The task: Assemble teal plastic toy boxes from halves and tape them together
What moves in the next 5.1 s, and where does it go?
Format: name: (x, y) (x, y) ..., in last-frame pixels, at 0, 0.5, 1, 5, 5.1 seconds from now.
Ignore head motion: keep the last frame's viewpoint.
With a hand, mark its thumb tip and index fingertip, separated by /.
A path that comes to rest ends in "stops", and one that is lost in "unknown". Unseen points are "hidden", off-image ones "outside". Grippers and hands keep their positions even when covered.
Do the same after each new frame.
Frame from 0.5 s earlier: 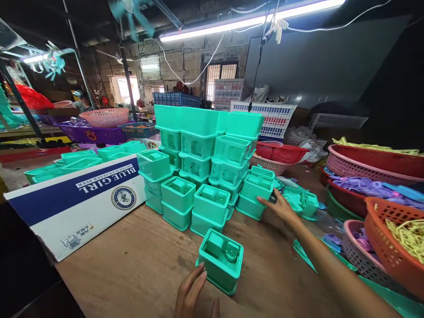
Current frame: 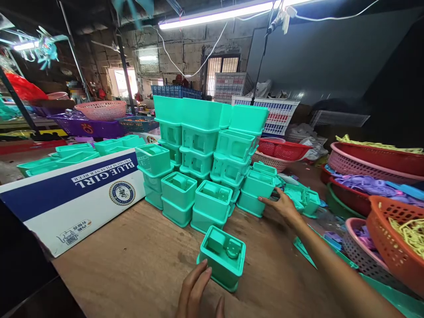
teal plastic toy box: (222, 257) (222, 257) (222, 268) (268, 160) (268, 160)
right hand: (257, 196)/(265, 187) (258, 197)/(271, 187) (254, 312)/(238, 280) outside unknown

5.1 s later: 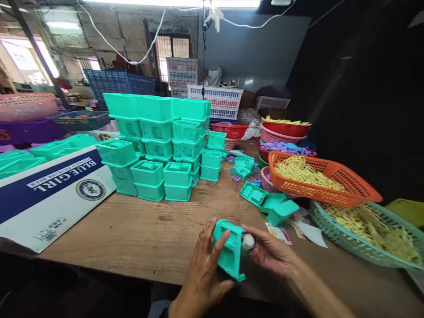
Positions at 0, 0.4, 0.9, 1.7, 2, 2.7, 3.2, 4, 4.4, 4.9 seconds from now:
teal box half with molded recess: (229, 248) (216, 245) (214, 244) (214, 239) (213, 237) (223, 246) (226, 249) stops
plain teal box half: (283, 212) (284, 218) (296, 224) (260, 218) (251, 218) (263, 253) (242, 250) (241, 250) stops
shallow teal box half: (272, 202) (272, 202) (272, 202) (258, 243) (237, 201) stops
white tube wrapped in clear plastic: (263, 227) (285, 231) (314, 236) (287, 237) (277, 223) (285, 241) (256, 241) stops
left hand: (227, 275)/(226, 231) (220, 262)/(214, 234) (224, 275)/(206, 226) (224, 258)/(210, 224) (220, 256)/(209, 226) (234, 282)/(219, 218) (242, 283)/(223, 225) (243, 284)/(223, 227) (241, 286)/(222, 227) (254, 290)/(222, 228)

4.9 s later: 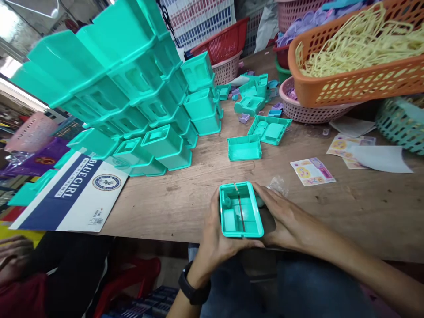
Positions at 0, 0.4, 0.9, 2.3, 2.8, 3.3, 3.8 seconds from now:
plain teal box half: (251, 209) (248, 212) (242, 218) (248, 226) (250, 226) (249, 230) (248, 230)
white tube wrapped in clear plastic: (266, 194) (266, 198) (265, 204) (269, 189) (251, 188) (236, 194) (236, 196)
left hand: (266, 247)/(224, 186) (267, 247)/(218, 192) (250, 239)/(216, 197) (246, 254)/(224, 200) (251, 253)/(227, 209) (253, 261)/(229, 213) (250, 255)/(228, 211)
right hand: (253, 234)/(252, 183) (254, 228)/(250, 185) (248, 232)/(245, 192) (260, 232)/(246, 189) (251, 237)/(240, 198) (261, 185)/(240, 199) (258, 186)/(240, 199)

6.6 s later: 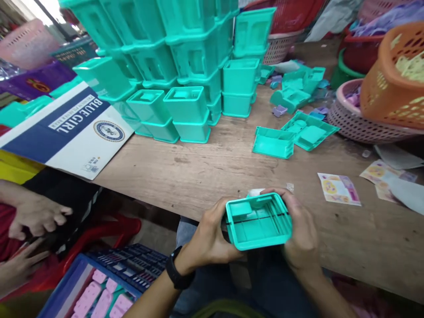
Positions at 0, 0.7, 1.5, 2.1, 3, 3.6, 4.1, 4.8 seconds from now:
teal box half with molded recess: (256, 210) (251, 208) (252, 204) (255, 193) (257, 206) (262, 215) (266, 217) (265, 225)
plain teal box half: (262, 231) (259, 232) (259, 231) (287, 217) (265, 240) (275, 251) (281, 257) (276, 262)
white tube wrapped in clear plastic: (261, 192) (275, 217) (280, 214) (258, 191) (299, 231) (312, 249) (324, 263) (325, 222)
left hand: (253, 245)/(247, 206) (247, 236)/(249, 208) (254, 242)/(246, 207) (243, 230)/(242, 218) (253, 243)/(250, 226) (249, 247)/(254, 240) (251, 247)/(254, 245) (279, 283)/(265, 218)
right hand: (286, 195)/(260, 194) (233, 237)/(233, 225) (238, 237)/(235, 221) (229, 209)/(228, 204) (260, 247)/(263, 236) (251, 251)/(252, 258) (253, 258)/(256, 260) (314, 235)/(260, 212)

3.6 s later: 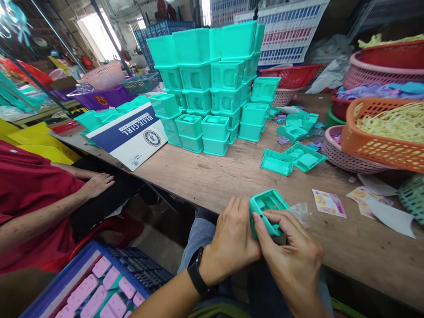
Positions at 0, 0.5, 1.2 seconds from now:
teal box half with molded recess: (266, 202) (269, 204) (268, 212)
plain teal box half: (274, 222) (277, 225) (274, 233)
white tube wrapped in clear plastic: (295, 213) (301, 220) (303, 200)
left hand: (256, 224)/(260, 219) (257, 225)/(259, 223) (277, 255)/(268, 206)
right hand: (258, 216)/(258, 223) (259, 219)/(261, 225) (295, 202)/(265, 201)

